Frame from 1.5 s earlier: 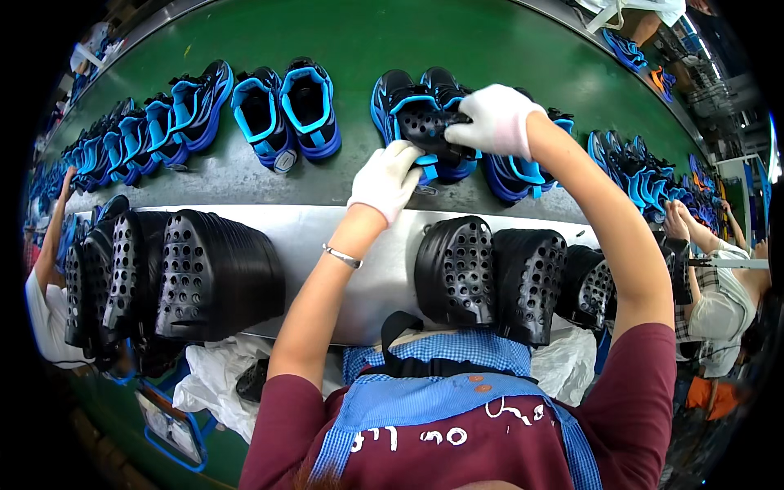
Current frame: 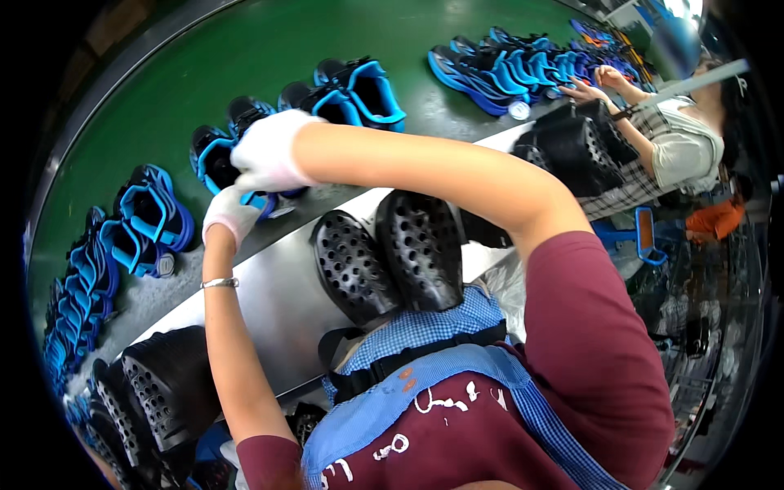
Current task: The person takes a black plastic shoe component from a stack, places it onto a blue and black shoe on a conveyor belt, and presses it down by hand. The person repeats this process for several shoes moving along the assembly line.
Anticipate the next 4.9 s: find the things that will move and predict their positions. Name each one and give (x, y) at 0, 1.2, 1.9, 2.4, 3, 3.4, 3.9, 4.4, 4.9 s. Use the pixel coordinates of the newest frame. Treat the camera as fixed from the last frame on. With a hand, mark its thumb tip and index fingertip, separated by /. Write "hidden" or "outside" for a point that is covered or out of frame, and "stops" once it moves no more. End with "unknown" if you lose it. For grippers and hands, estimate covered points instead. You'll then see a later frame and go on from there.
black perforated shoe insert: hidden (568, 201) (286, 196) (290, 175) hidden hidden hidden hidden hidden
black perforated shoe insert: (525, 223) (525, 223) (525, 223) (525, 223) (525, 223) (525, 223) (525, 223) (540, 210) (561, 194)
blue and black shoe: (223, 165) (179, 200) stops
blue and black shoe: (251, 122) (251, 122) (251, 122) (251, 122) (239, 153) (236, 159) (231, 164) (207, 180) (207, 180)
left hand: (263, 200)/(257, 202) (262, 202)/(257, 171) (263, 195)/(283, 166) (290, 206)/(265, 182) (296, 184)/(282, 178) (297, 192)/(285, 190) (258, 204)/(243, 195) (292, 197)/(277, 175) (339, 188)/(328, 165)
right hand: (248, 185)/(261, 171) (571, 223)/(589, 203) (335, 238)/(358, 208) (319, 171)/(347, 160) (264, 164)/(259, 155) (255, 163)/(253, 157) (394, 154)/(391, 135) (555, 253)/(562, 215) (582, 239)/(592, 194)

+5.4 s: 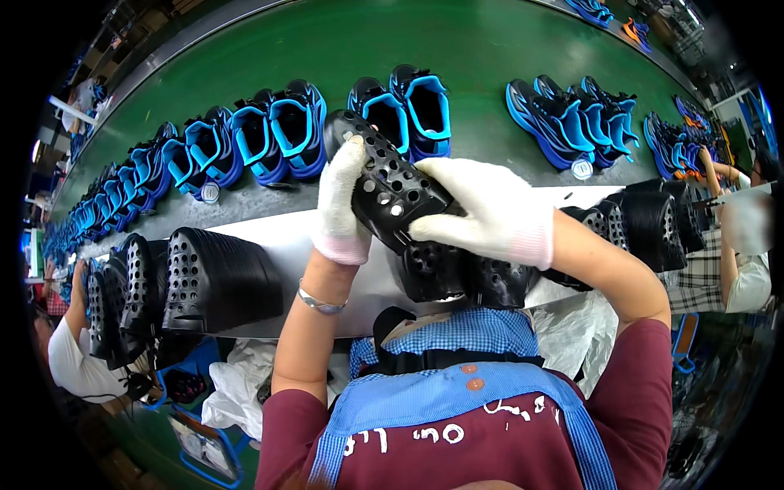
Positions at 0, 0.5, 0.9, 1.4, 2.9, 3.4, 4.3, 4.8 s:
black perforated shoe insert: (383, 181) (393, 147) (382, 120) hidden hidden hidden hidden hidden
black perforated shoe insert: hidden hidden hidden hidden (655, 231) (462, 140) (409, 101) hidden
blue and black shoe: (380, 116) (380, 116) (371, 119) (369, 119) (328, 118) stops
blue and black shoe: (423, 113) (423, 113) (423, 113) (423, 113) (423, 113) (423, 113) (391, 95) (385, 100)
left hand: (346, 144)/(380, 132) (363, 126)/(375, 133) (405, 160)/(401, 148) (411, 170)/(402, 164) (420, 144)/(422, 109) (476, 140)/(482, 124) (431, 142)/(419, 132) (424, 144)/(412, 148)
right hand: (420, 229)/(421, 178) (408, 159)/(429, 151) (397, 124)/(410, 118) (383, 130)/(379, 129) (652, 271)/(671, 254) (509, 189)/(518, 147) (422, 92)/(438, 92) (388, 104)/(388, 104)

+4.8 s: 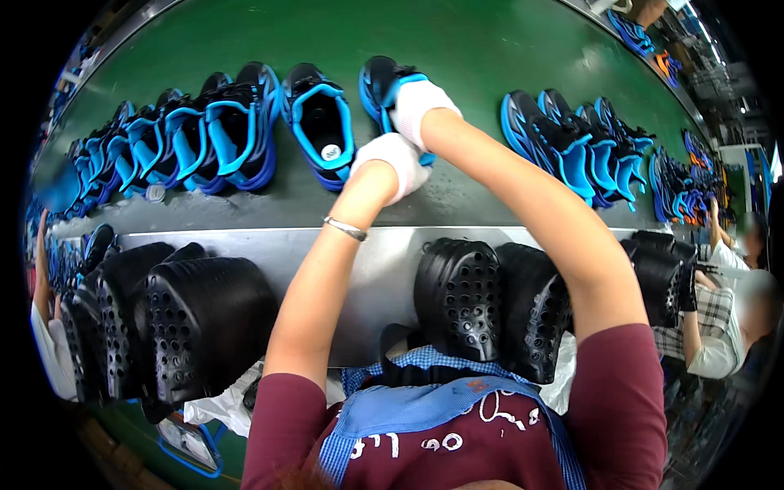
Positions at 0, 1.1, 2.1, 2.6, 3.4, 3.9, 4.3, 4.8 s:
black perforated shoe insert: hidden (596, 295) (581, 273) (478, 179) (481, 124) hidden hidden hidden
blue and black shoe: (392, 103) (369, 113) stops
blue and black shoe: (545, 147) (542, 145) (499, 120) (499, 120) (471, 113) (463, 117) (457, 117) (451, 113)
left hand: (429, 162)/(414, 161) (558, 208)/(565, 171) (636, 222)/(611, 202) (502, 144)/(511, 135) (503, 180)/(498, 166) (497, 193)/(476, 180) (486, 188)/(462, 181) (478, 160)/(462, 136)
right hand: (394, 109)/(393, 107) (592, 344)/(616, 317) (608, 358)/(648, 304) (522, 261)/(531, 210) (499, 148)/(506, 144) (480, 132)/(477, 129) (480, 138)/(473, 128) (674, 281)/(671, 273)

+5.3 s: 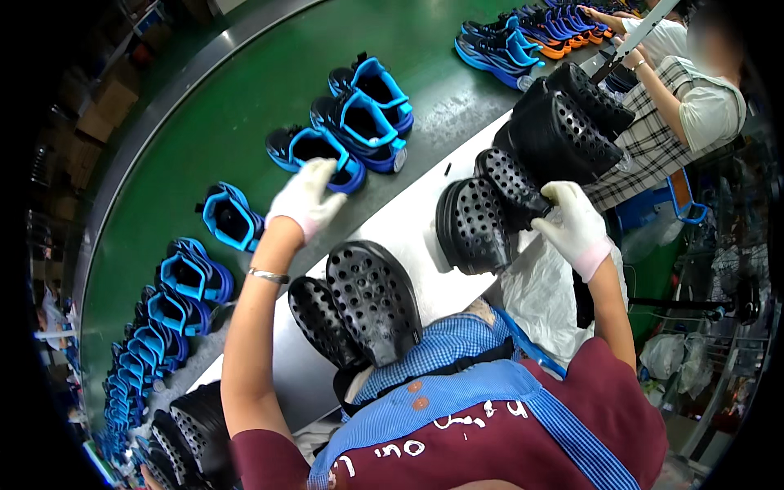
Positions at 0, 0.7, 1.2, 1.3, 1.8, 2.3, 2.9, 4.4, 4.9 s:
black perforated shoe insert: (512, 186) (529, 185) (260, 247) (249, 246) (293, 214) hidden hidden hidden hidden
black perforated shoe insert: (480, 223) (480, 223) (480, 223) (480, 223) (480, 223) (480, 223) (480, 223) (480, 223) (502, 206)
blue and black shoe: (233, 217) (233, 217) (233, 217) (233, 217) (233, 217) (233, 217) (233, 217) (227, 240) (212, 248)
blue and black shoe: (314, 156) (279, 195) (268, 197) (265, 198) (252, 201) (254, 199) (250, 200) (227, 230) (227, 230)
left hand: (341, 196)/(330, 160) (298, 228)/(292, 207) (252, 253)/(275, 197) (240, 249)/(255, 209) (306, 236)/(293, 216) (309, 221)/(300, 212) (308, 227)/(306, 227) (213, 231)/(204, 240) (195, 224)/(170, 217)
right hand: (540, 223)/(547, 192) (546, 224)/(559, 193) (329, 269)/(304, 220) (308, 259)/(299, 211) (316, 203)/(342, 186) (283, 204)/(286, 199) (283, 199)/(283, 196) (551, 188)/(550, 184) (526, 251)/(529, 209)

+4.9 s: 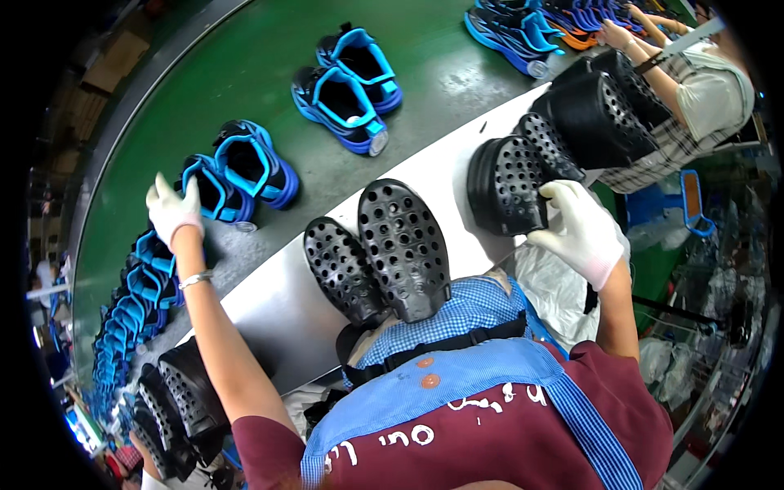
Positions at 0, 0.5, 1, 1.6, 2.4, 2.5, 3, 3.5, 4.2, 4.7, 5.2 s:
black perforated shoe insert: (518, 184) (515, 185) (496, 163) (260, 198) (293, 138) (293, 141) hidden hidden hidden hidden hidden
blue and black shoe: (339, 109) (318, 115) (298, 139) (249, 156) (278, 139) (278, 139) (276, 134) (274, 143) (266, 157) (228, 173) (228, 173)
blue and black shoe: (361, 69) (361, 69) (361, 69) (361, 69) (361, 69) (361, 69) (361, 69) (361, 69) (361, 69) (307, 96) (304, 123)
left hand: (189, 178)/(163, 172) (343, 136)/(331, 133) (316, 159)/(307, 135) (197, 162)/(230, 143) (321, 175)/(316, 165) (321, 175)/(316, 167) (330, 175)/(324, 175) (326, 176)/(320, 172) (286, 184)/(270, 142) (324, 127)/(315, 113) (320, 156)/(315, 141)
right hand: (537, 235)/(546, 191) (531, 244)/(540, 193) (527, 226)/(536, 155) (304, 234)/(303, 173) (305, 134)/(332, 114) (301, 142)/(321, 129) (297, 137)/(296, 135) (292, 140)/(290, 135) (580, 178)/(590, 154) (567, 184)/(582, 156) (565, 181)/(580, 154)

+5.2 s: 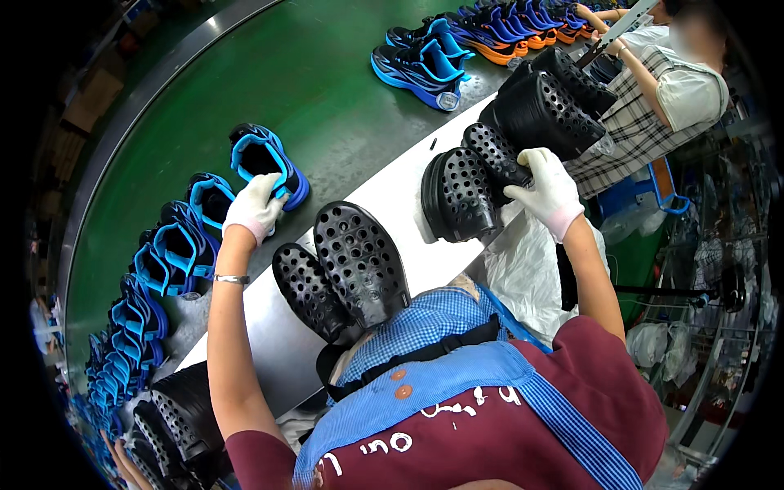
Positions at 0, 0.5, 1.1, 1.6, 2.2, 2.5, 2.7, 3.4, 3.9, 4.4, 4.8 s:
black perforated shoe insert: (496, 156) (446, 136) (251, 198) (248, 170) hidden hidden hidden hidden hidden hidden hidden
blue and black shoe: (268, 165) (251, 164) (251, 164) (245, 168) (244, 171) (244, 174) stops
blue and black shoe: (415, 76) (415, 76) (415, 76) (415, 76) (415, 76) (415, 76) (415, 76) (397, 85) (303, 150) stops
blue and black shoe: (429, 45) (429, 45) (429, 45) (429, 45) (429, 45) (429, 45) (429, 45) (416, 53) (318, 100) (332, 109) (332, 109)
left hand: (285, 195)/(280, 181) (271, 191)/(263, 160) (238, 195)/(253, 186) (280, 202)/(274, 197) (281, 222)/(283, 213) (284, 221)/(280, 216) (286, 211)/(280, 208) (282, 216)/(270, 215) (278, 211)/(267, 208) (264, 216)/(247, 183) (271, 202)/(253, 168)
right hand: (513, 190)/(523, 162) (479, 176)/(489, 135) (283, 206)/(302, 179) (257, 158)/(275, 143) (257, 172)/(259, 169) (257, 180)/(255, 177) (252, 172)/(253, 166) (405, 72)/(404, 70) (339, 135)/(341, 121) (514, 219)/(511, 176) (522, 203)/(524, 171)

